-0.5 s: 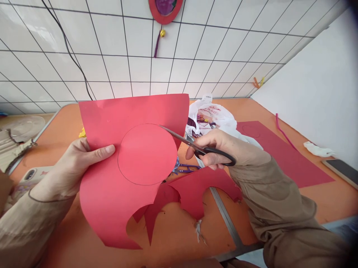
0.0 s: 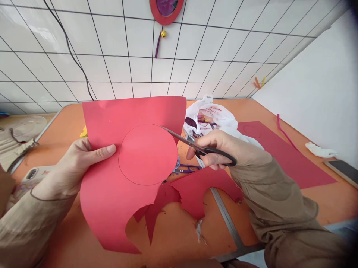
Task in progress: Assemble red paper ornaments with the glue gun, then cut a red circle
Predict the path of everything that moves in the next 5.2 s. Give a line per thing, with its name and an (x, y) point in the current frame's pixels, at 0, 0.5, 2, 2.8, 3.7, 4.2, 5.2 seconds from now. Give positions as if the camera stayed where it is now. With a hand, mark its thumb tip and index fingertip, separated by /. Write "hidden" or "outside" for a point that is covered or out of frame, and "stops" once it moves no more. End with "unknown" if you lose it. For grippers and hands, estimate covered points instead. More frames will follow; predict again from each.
red paper sheet with drawn circle: (131, 157) (131, 158) (128, 163) (132, 163) (136, 171) stops
black-handled scissors: (196, 147) (196, 148) (196, 154) (194, 157) stops
left hand: (122, 146)/(118, 141) (121, 146)/(120, 140) (115, 147)/(118, 138) (126, 153)/(126, 147) (127, 154)/(129, 148) stops
right hand: (197, 162)/(188, 161) (197, 163)/(188, 162) (221, 178)/(189, 167) (198, 178)/(185, 169) (205, 174)/(185, 171) (206, 175)/(187, 172) (197, 174)/(189, 170)

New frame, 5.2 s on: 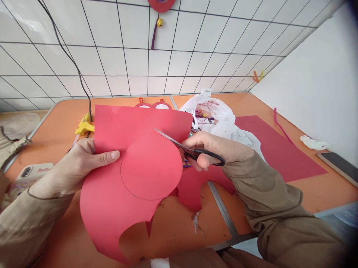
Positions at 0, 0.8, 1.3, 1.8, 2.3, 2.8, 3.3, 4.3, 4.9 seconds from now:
red paper sheet with drawn circle: (133, 167) (132, 168) (131, 170) (130, 171) (128, 173) (128, 174) (129, 177) (129, 179) (126, 162)
black-handled scissors: (189, 151) (189, 151) (190, 151) (190, 153) (190, 154) hidden hidden (191, 159) (200, 146)
left hand: (123, 151)/(126, 144) (123, 153)/(126, 145) (119, 154)/(125, 145) (122, 152)/(125, 144) (119, 154)/(124, 146) (118, 156)/(123, 149) (117, 158)/(125, 147) (117, 162)/(124, 148) (116, 149)/(120, 143)
right hand: (193, 168)/(186, 164) (199, 170)/(186, 165) (196, 173)/(187, 166) stops

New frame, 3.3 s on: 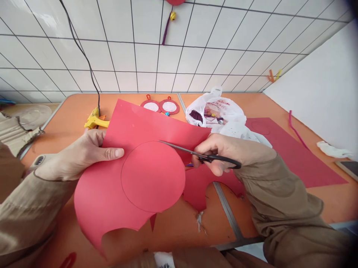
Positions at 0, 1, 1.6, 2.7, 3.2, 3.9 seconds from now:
red paper sheet with drawn circle: (136, 170) (137, 173) (134, 157) (170, 150) (133, 166) (129, 161)
black-handled scissors: hidden (200, 157) (211, 144) (207, 123) (193, 141) (204, 166)
left hand: (126, 152)/(134, 142) (126, 156)/(132, 142) (125, 143)/(129, 137) (156, 193)/(146, 202) (111, 158)/(121, 147) (128, 165)/(123, 156)

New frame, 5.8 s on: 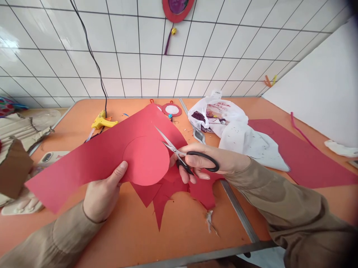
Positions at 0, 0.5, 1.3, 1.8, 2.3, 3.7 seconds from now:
red paper sheet with drawn circle: (120, 152) (122, 156) (121, 159) (124, 145) stops
black-handled scissors: (180, 154) (179, 153) (178, 153) (180, 147) stops
right hand: (182, 160)/(188, 173) (182, 159)/(186, 172) (182, 157)/(187, 171) (183, 151)/(188, 167) (185, 149)/(191, 165) (186, 154)/(186, 167)

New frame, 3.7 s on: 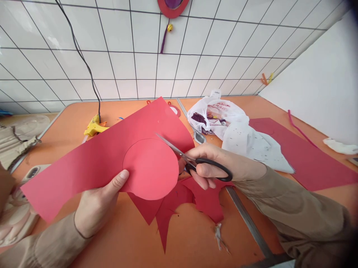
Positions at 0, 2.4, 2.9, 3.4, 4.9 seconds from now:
black-handled scissors: (188, 159) (191, 166) stops
left hand: (120, 177)/(120, 172) (126, 172)/(126, 169) unknown
right hand: (194, 172)/(192, 181) (199, 192)/(185, 182) (201, 191)/(186, 182) (203, 189)/(187, 180) (195, 189)/(189, 181)

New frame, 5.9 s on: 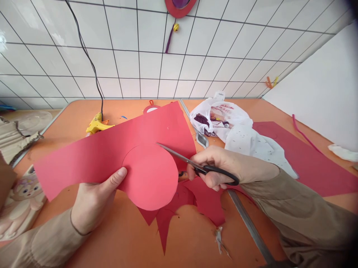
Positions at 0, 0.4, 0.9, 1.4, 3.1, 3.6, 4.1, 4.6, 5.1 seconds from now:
red paper sheet with drawn circle: hidden (126, 156) (134, 155) (131, 157) (123, 163) (125, 163) (127, 164) (128, 164) (130, 164)
black-handled scissors: (195, 165) (195, 164) (196, 165) (198, 172) (195, 175) stops
right hand: (204, 189)/(193, 182) (202, 190)/(194, 182) (198, 191)/(195, 183) (203, 202)/(193, 187) (207, 207)/(189, 190) (208, 203)/(188, 190) (211, 203)/(189, 190) (210, 200)/(190, 190) (207, 208)/(192, 191)

